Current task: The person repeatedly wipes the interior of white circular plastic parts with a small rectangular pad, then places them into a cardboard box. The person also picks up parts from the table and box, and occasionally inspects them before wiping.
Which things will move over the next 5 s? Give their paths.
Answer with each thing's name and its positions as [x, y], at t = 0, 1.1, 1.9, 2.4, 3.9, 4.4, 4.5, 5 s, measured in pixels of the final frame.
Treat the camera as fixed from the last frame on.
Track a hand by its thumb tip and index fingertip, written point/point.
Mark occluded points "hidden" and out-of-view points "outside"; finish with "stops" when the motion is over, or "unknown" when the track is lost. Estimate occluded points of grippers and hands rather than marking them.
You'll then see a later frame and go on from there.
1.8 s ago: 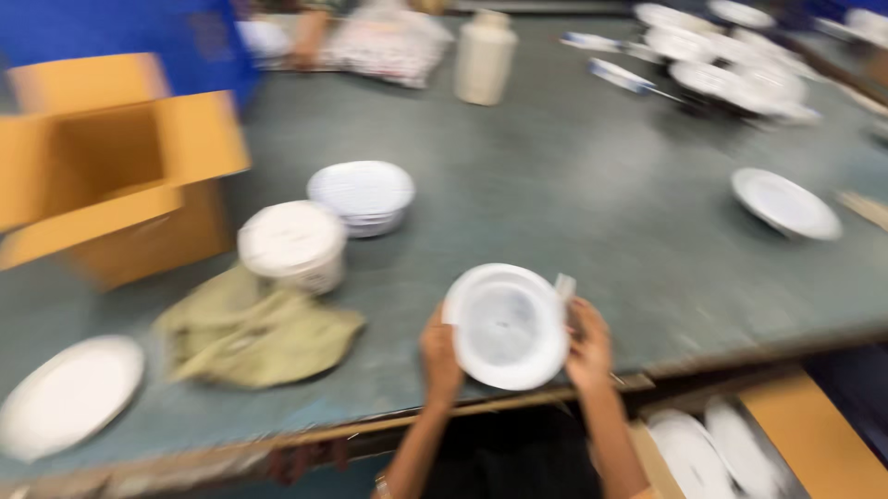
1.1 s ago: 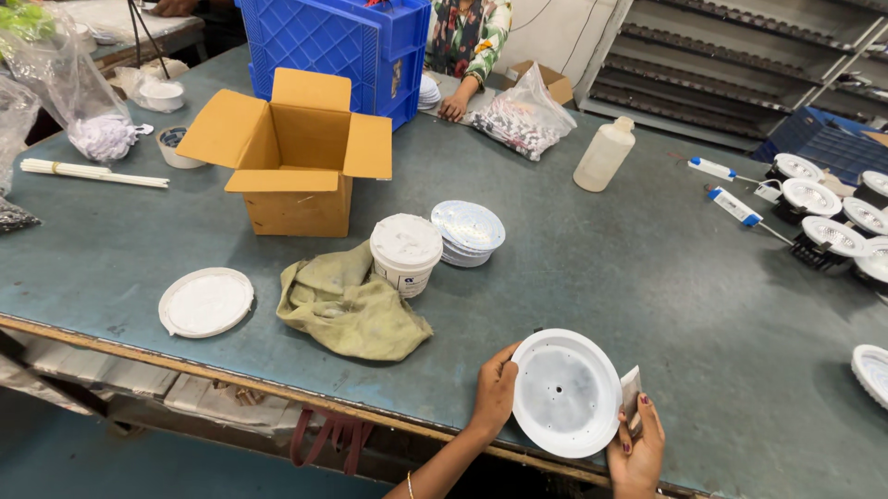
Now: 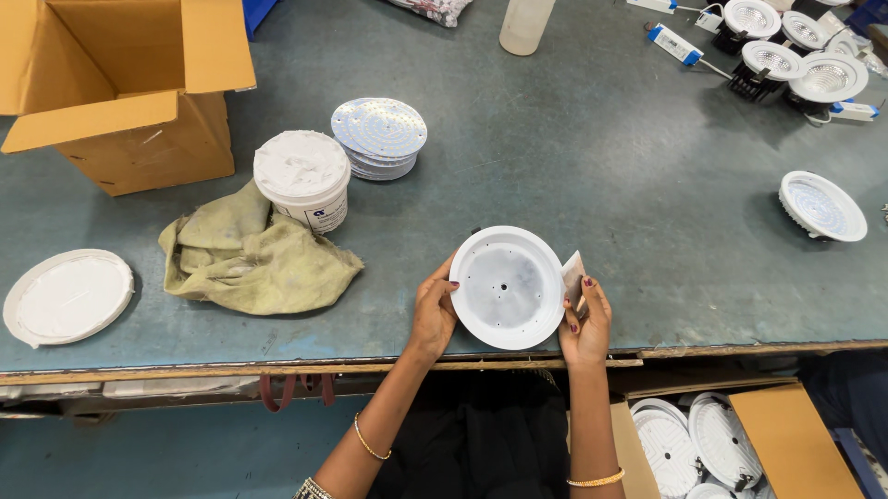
white round lamp housing: [506, 287] [503, 292] [502, 294] [500, 287] [493, 289] [487, 295] [489, 291] [486, 173]
small rectangular scraper: [573, 279] [572, 281] [563, 279] [557, 276] [551, 284] [548, 286] [557, 281] [571, 275]
left hand: [452, 286]/[466, 251] [454, 271]/[463, 257] [455, 277]/[464, 255] [454, 302]/[465, 244] [422, 259]/[456, 249] [435, 252]/[468, 256] [439, 248]/[469, 251] [427, 141]/[460, 135]
right hand: [591, 282]/[582, 284] [589, 283]/[576, 285] [583, 282]/[568, 286] [579, 280]/[566, 282] [573, 284]/[561, 290] [569, 284]/[556, 289] [579, 283]/[567, 286] [588, 283]/[578, 283]

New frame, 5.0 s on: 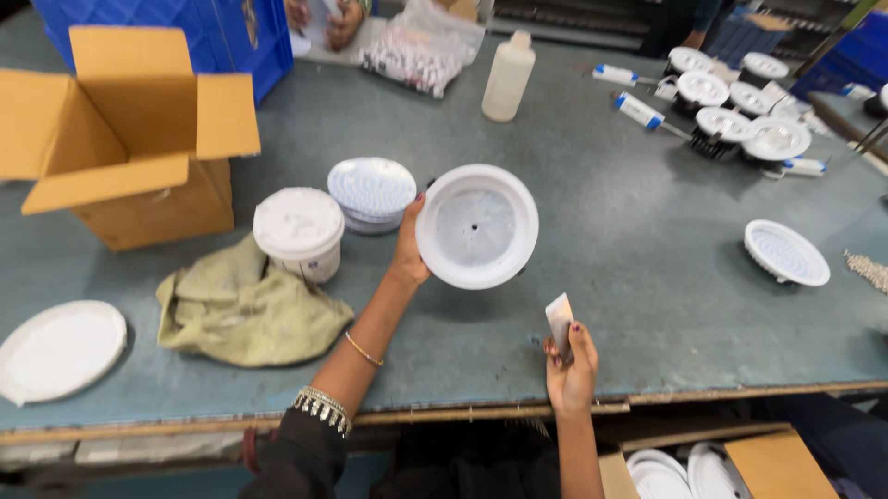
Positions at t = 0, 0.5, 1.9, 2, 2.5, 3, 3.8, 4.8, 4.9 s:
white round lamp housing: [476, 226] [471, 247] [475, 265] [475, 274] [482, 277] stops
small rectangular scraper: [561, 322] [560, 329] [549, 291] [502, 238] [325, 224] [319, 208] [311, 211] [444, 193] [481, 207]
left hand: [421, 197]/[451, 192] [423, 214]/[448, 215] [443, 218]/[466, 224] [451, 221]/[475, 229] [452, 216]/[471, 226] [454, 215]/[476, 227] [456, 215]/[474, 227] [458, 226]/[480, 230] [459, 227]/[482, 234]
right hand: [578, 329]/[567, 330] [577, 332]/[565, 334] [553, 291]/[561, 287] [499, 242]/[509, 232] [333, 217]/[321, 218] [318, 215]/[302, 208] [300, 221]/[294, 200] [456, 198]/[464, 186] [489, 214]/[493, 200]

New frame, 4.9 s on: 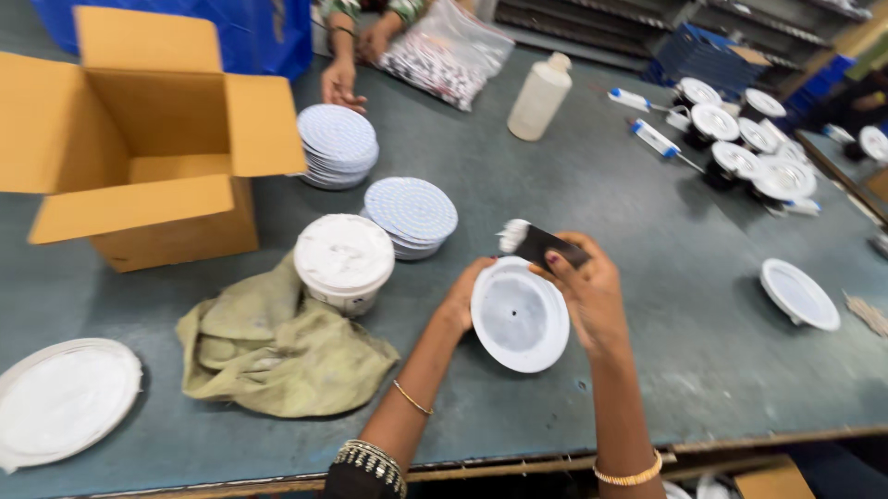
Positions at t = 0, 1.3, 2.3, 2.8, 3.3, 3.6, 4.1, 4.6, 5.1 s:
white round lamp housing: [519, 315] [536, 324] [540, 322] [540, 322] [543, 328] [546, 326] [548, 329] stops
small rectangular scraper: [542, 247] [564, 315] [531, 355] [558, 339] [537, 356] [548, 341] [548, 361] [560, 329] [584, 326]
left hand: [497, 256]/[520, 265] [528, 281]/[527, 281] [530, 280]/[529, 281] [530, 278]/[528, 280] [534, 290]/[529, 288] [535, 291]/[530, 288] [536, 292]/[531, 290] [537, 296]/[531, 292] [540, 302]/[537, 296]
right hand: [553, 256]/[553, 240] [581, 320]/[577, 318] [535, 362]/[520, 330] [576, 350]/[568, 325] [535, 374]/[538, 351] [543, 341]/[541, 328] [551, 374]/[547, 349] [561, 330]/[569, 312] [582, 317]/[576, 323]

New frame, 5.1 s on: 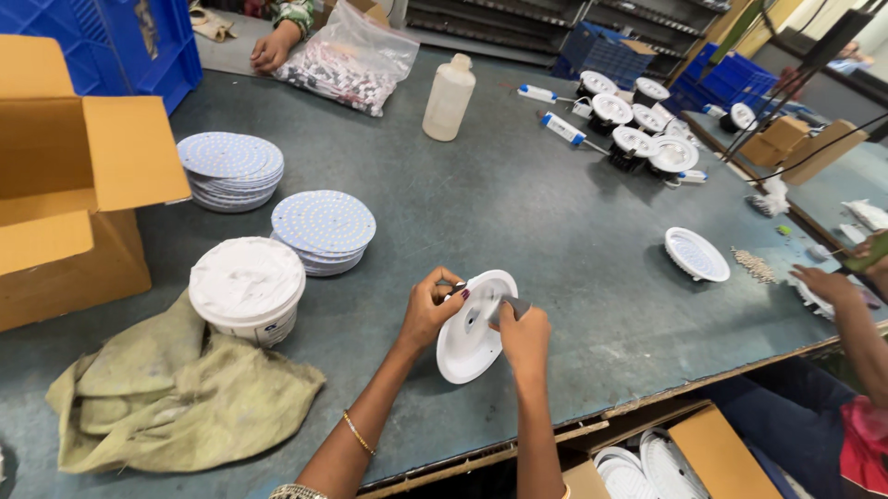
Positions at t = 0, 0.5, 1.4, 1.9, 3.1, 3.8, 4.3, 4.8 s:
white round lamp housing: [476, 326] [476, 322] [471, 322] [471, 321] [469, 320] [457, 323] stops
small rectangular scraper: [508, 312] [464, 355] [482, 313] [492, 319] [480, 301] [484, 324] [480, 327] [539, 293]
round LED board: [323, 222] [323, 222] [323, 222] [323, 222] [323, 222] [323, 222] [341, 226] [476, 314]
left hand: [462, 295]/[459, 290] [460, 288]/[458, 286] [454, 285]/[454, 286] [452, 282]/[451, 285] [449, 282]/[447, 285] [401, 264]/[392, 255] [359, 250]/[359, 234] [448, 272]/[452, 286]
right hand: [505, 303]/[501, 309] [461, 355]/[459, 328] [486, 328]/[479, 303] [495, 326]/[490, 308] [489, 313]/[489, 294] [490, 331]/[487, 318] [486, 332]/[481, 318] [547, 302]/[535, 287]

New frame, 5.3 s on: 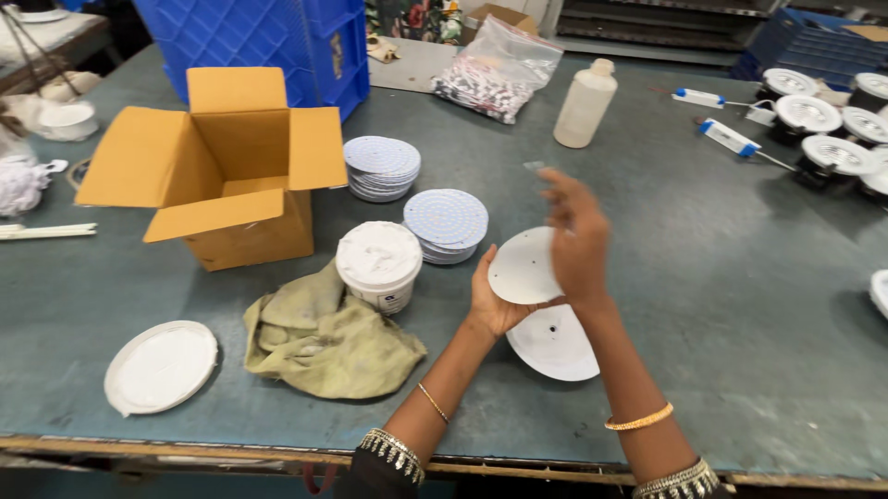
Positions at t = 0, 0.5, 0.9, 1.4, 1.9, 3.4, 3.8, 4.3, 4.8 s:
small rectangular scraper: [542, 173] [459, 196] [402, 245] [402, 258] [388, 247] [521, 265] [580, 275] [592, 279] [553, 303]
round LED board: [529, 266] [485, 249] [511, 252] [513, 255] [516, 254] [518, 266] [535, 274] [561, 279] [541, 284]
left hand: [494, 244]/[542, 239] [437, 236]/[491, 220] [451, 233]/[503, 227] [458, 235]/[515, 235] [457, 235]/[519, 235] [477, 250]/[533, 238] [509, 266]/[543, 245] [548, 300]/[565, 252] [524, 268]/[552, 257]
right hand: [559, 207]/[549, 177] [476, 206]/[466, 194] [425, 240]/[412, 235] [415, 253]/[405, 254] [396, 255]/[379, 234] [523, 302]/[518, 265] [582, 278]/[579, 273] [585, 277]/[584, 266] [548, 304]/[553, 279]

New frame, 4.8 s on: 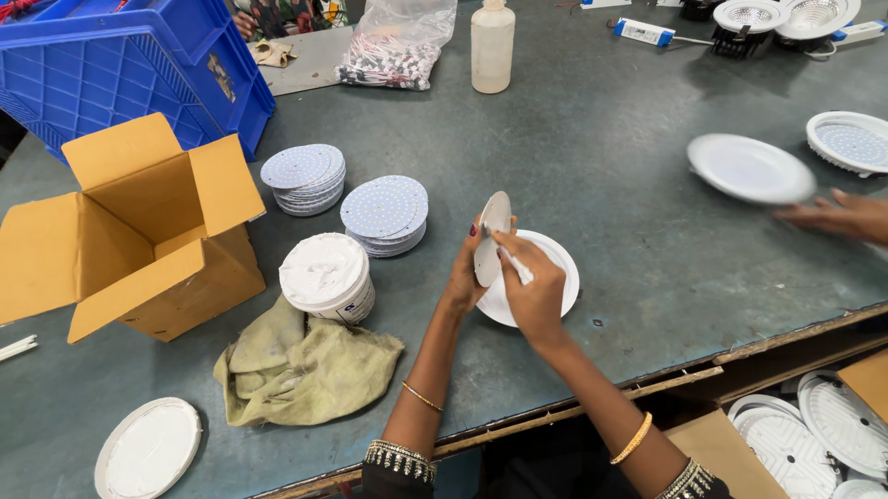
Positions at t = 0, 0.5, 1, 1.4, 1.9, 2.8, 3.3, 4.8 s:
small rectangular scraper: [505, 254] [516, 241] [513, 259] [516, 274] [516, 231] [512, 223] [518, 212] [685, 272]
round LED board: [491, 238] [491, 242] [485, 238] [488, 237] [483, 234] [495, 237] [494, 239] [531, 249]
left hand: [471, 228]/[498, 208] [445, 216]/[503, 213] [450, 220]/[498, 212] [488, 239]/[483, 200] [465, 236]/[478, 202] [484, 233]/[498, 211] [461, 222]/[503, 212] [552, 283]/[536, 226]
right hand: [501, 256]/[497, 231] [532, 253]/[514, 245] [522, 268]/[509, 248] [509, 275]/[505, 265] [511, 231]/[505, 214] [507, 226]/[507, 211] [525, 220]/[510, 202] [679, 276]/[680, 255]

